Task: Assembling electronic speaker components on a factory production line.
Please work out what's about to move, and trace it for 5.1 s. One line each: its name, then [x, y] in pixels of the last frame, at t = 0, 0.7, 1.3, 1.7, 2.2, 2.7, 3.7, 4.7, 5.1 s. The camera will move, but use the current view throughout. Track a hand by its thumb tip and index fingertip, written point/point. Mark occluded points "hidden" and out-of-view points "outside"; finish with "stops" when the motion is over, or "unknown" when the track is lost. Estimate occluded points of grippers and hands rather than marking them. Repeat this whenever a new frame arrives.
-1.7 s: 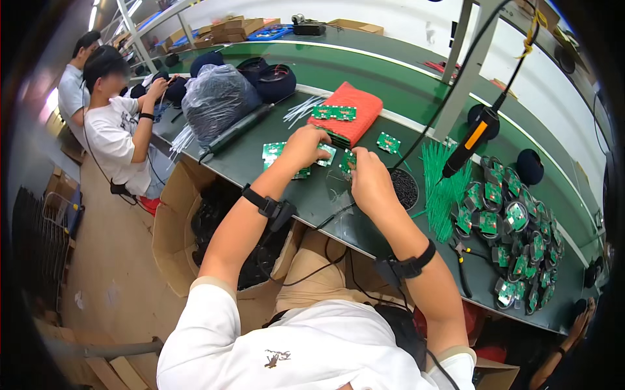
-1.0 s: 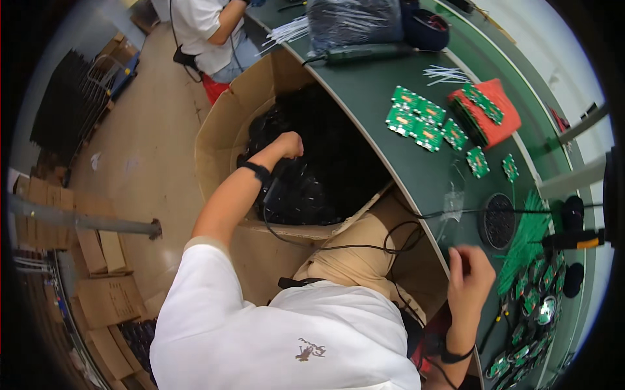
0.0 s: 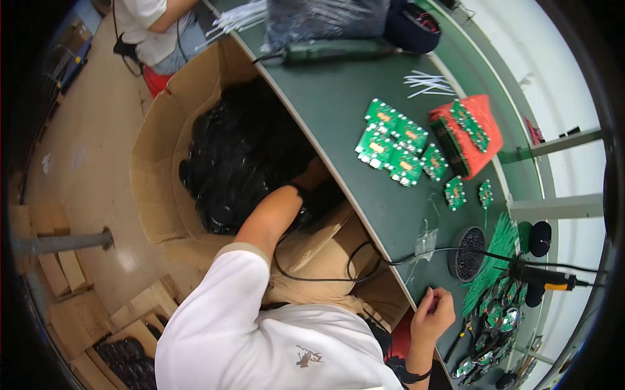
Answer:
stack of black plastic covers: hidden [269, 136] [345, 62] [370, 75] [385, 85] stops
round black plastic cover: hidden hidden [412, 127] [412, 127] [416, 128] [449, 211] [432, 294] [441, 305] [438, 304]
green circuit board: [454, 192] [454, 192] [454, 192] [454, 192] [454, 192] [454, 192] [462, 192] [421, 336] [442, 317]
left hand: [346, 159]/[348, 147] [262, 145]/[274, 114] [361, 43]/[362, 47] [380, 64]/[364, 46] [396, 148]/[408, 131] [414, 215]/[436, 216] [456, 193]/[455, 180] [406, 343]/[421, 328] [436, 293]/[452, 286]
right hand: [431, 290]/[433, 295] [429, 293]/[434, 298] [429, 293]/[434, 297] [429, 293]/[434, 297] [429, 292]/[434, 296] [436, 294]/[444, 288] [433, 309]/[443, 309] [426, 342]/[441, 331] [450, 322]/[454, 314]

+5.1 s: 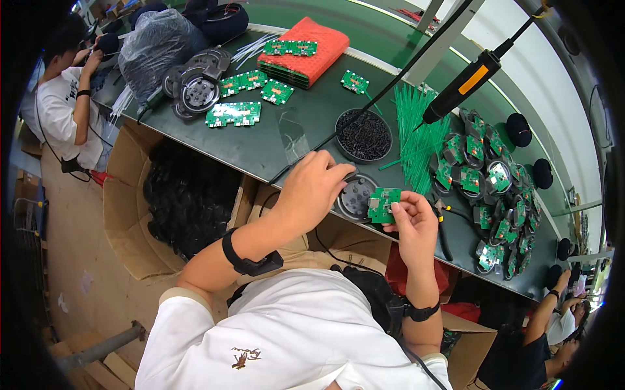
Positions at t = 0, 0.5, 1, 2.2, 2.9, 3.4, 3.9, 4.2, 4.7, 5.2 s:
round black plastic cover: [356, 196] [365, 190] [363, 192] [367, 217] [365, 213] [368, 211] [358, 201] [358, 201] [358, 201] [366, 199]
green circuit board: [384, 206] [375, 188] [366, 194] hidden hidden hidden [359, 203] [359, 203] [358, 203] [367, 200]
left hand: [343, 188]/[350, 169] [350, 214]/[353, 185] [349, 220]/[362, 195] [356, 219]/[359, 202] [363, 220]/[361, 202] [362, 217]/[363, 199] [346, 230]/[352, 206] [354, 246]/[358, 204] [351, 244]/[356, 206] [361, 238]/[363, 204]
right hand: [394, 204]/[395, 195] [388, 183]/[388, 174] [377, 195]/[381, 185] [368, 221]/[368, 204] [371, 219]/[370, 203] [375, 217]/[372, 201] [378, 226]/[370, 202] [365, 213]/[372, 193] [365, 214]/[371, 195] [373, 208]/[379, 191]

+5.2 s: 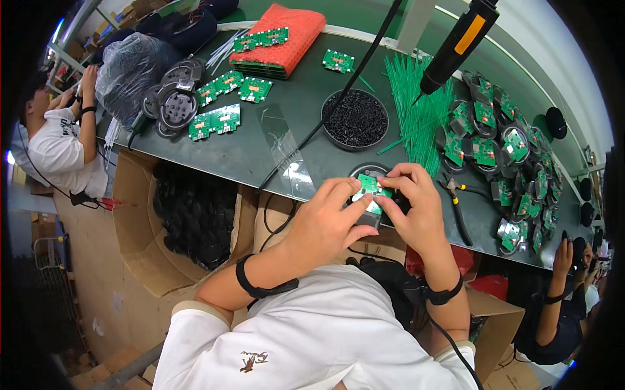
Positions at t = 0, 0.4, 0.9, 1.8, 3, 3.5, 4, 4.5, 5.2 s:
round black plastic cover: [370, 192] [371, 195] [371, 195] [371, 195] [370, 194] [370, 192] [369, 195] [378, 200] [547, 235]
green circuit board: [371, 193] [373, 193] [373, 193] [373, 193] [375, 193] [377, 193] [376, 194] [379, 192] [544, 224]
black and orange electric screwdriver: [459, 47] [459, 47] [478, 98] [464, 105] [445, 116] [443, 119] [432, 115] [498, 46] [498, 46]
left hand: [370, 233]/[368, 199] [361, 144]/[360, 133] [369, 122]/[362, 116] [359, 180]/[363, 168] [372, 230]/[365, 188] [372, 229]/[365, 188] [370, 230]/[364, 189] [370, 222]/[370, 190] [359, 192]/[362, 187]
right hand: [380, 199]/[385, 180] [449, 78]/[462, 65] [441, 97]/[442, 76] [408, 95]/[418, 76] [384, 108]/[401, 95] [382, 115]/[397, 107] [376, 115]/[392, 96] [409, 221]/[424, 185] [548, 247]/[561, 242]

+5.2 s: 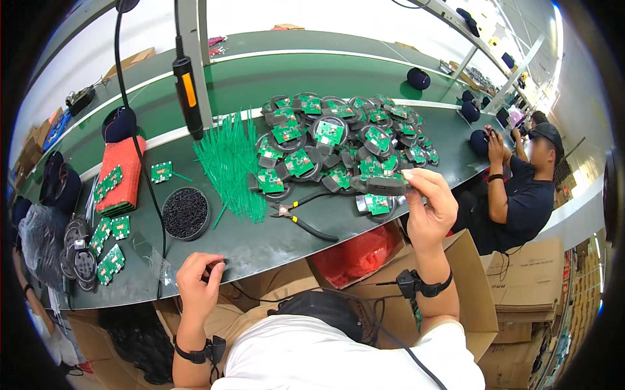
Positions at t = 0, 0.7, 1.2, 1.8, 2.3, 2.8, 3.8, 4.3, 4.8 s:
round black plastic cover: [383, 183] [454, 149] [449, 156] [438, 173] hidden hidden hidden hidden hidden
black and yellow cutting pliers: [290, 213] [290, 213] [290, 213] [288, 211] [319, 156] [282, 57] [201, 76] [192, 76] [190, 75]
navy round speaker shell: [119, 125] [119, 125] [119, 125] [119, 125] [119, 125] [119, 125] [168, 103] stops
white zip tie tails: hidden hidden hidden hidden hidden hidden [169, 57] [180, 52] [182, 49]
left hand: [218, 264]/[219, 259] [226, 264]/[224, 261] [233, 258]/[230, 256] [231, 262]/[228, 258] [184, 272]/[183, 266] [149, 69]/[148, 70] [170, 67]/[174, 68] [178, 63]/[181, 65] [180, 62]/[185, 65]
right hand: [404, 186]/[409, 173] [455, 153]/[459, 152] [455, 151]/[456, 145] [294, 190]/[305, 182] [352, 147]/[344, 156] [299, 52]/[297, 61] [205, 82]/[207, 75] [198, 80]/[196, 71] [196, 80]/[194, 72]

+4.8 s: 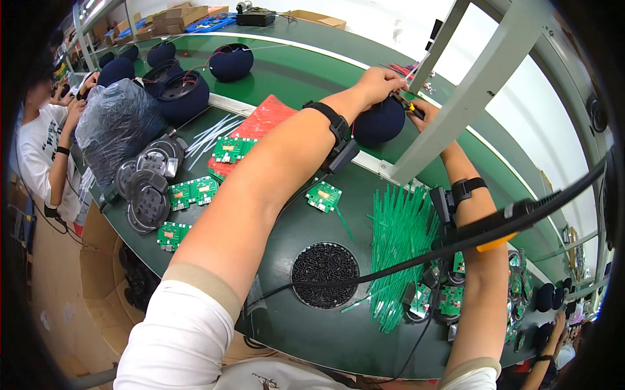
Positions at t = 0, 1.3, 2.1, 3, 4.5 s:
black and yellow cutting pliers: [410, 107] [431, 115] [455, 142] [372, 111] [343, 87]
navy round speaker shell: [379, 120] [395, 128] [422, 143] stops
navy round speaker shell: [230, 62] [230, 62] [230, 62] [279, 82] [303, 89]
white zip tie tails: [414, 70] hidden [290, 59] [330, 69] [333, 44]
left hand: [405, 82]/[406, 89] [419, 80]/[421, 88] [274, 78]/[267, 67] [309, 62]/[301, 59] [337, 65]/[335, 67]
right hand: [407, 115]/[410, 104] [431, 124]/[433, 114] [444, 142]/[442, 144] [364, 118]/[364, 122] [344, 99]/[346, 88]

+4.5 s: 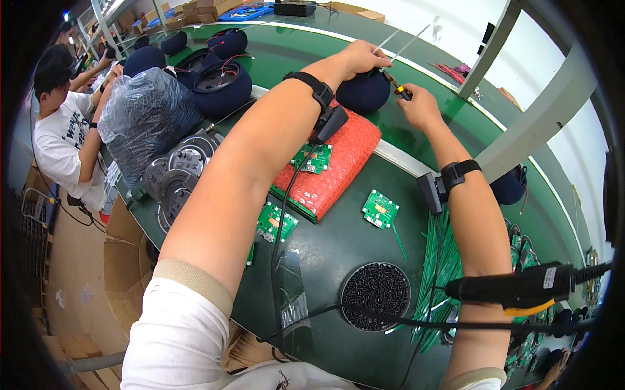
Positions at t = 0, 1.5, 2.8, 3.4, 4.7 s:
black and yellow cutting pliers: [399, 89] [418, 88] [529, 246] [431, 380] outside
navy round speaker shell: [363, 90] [382, 95] [478, 281] stops
white zip tie tails: [387, 40] [403, 43] [392, 30] [318, 361] [246, 88]
left hand: [391, 64]/[388, 65] [407, 65]/[405, 67] [366, 52]/[369, 66] [291, 379]/[304, 387] [239, 121]/[231, 120]
right hand: [398, 101]/[399, 89] [415, 97]/[417, 88] [519, 247]/[510, 247] [429, 372]/[449, 361] unknown

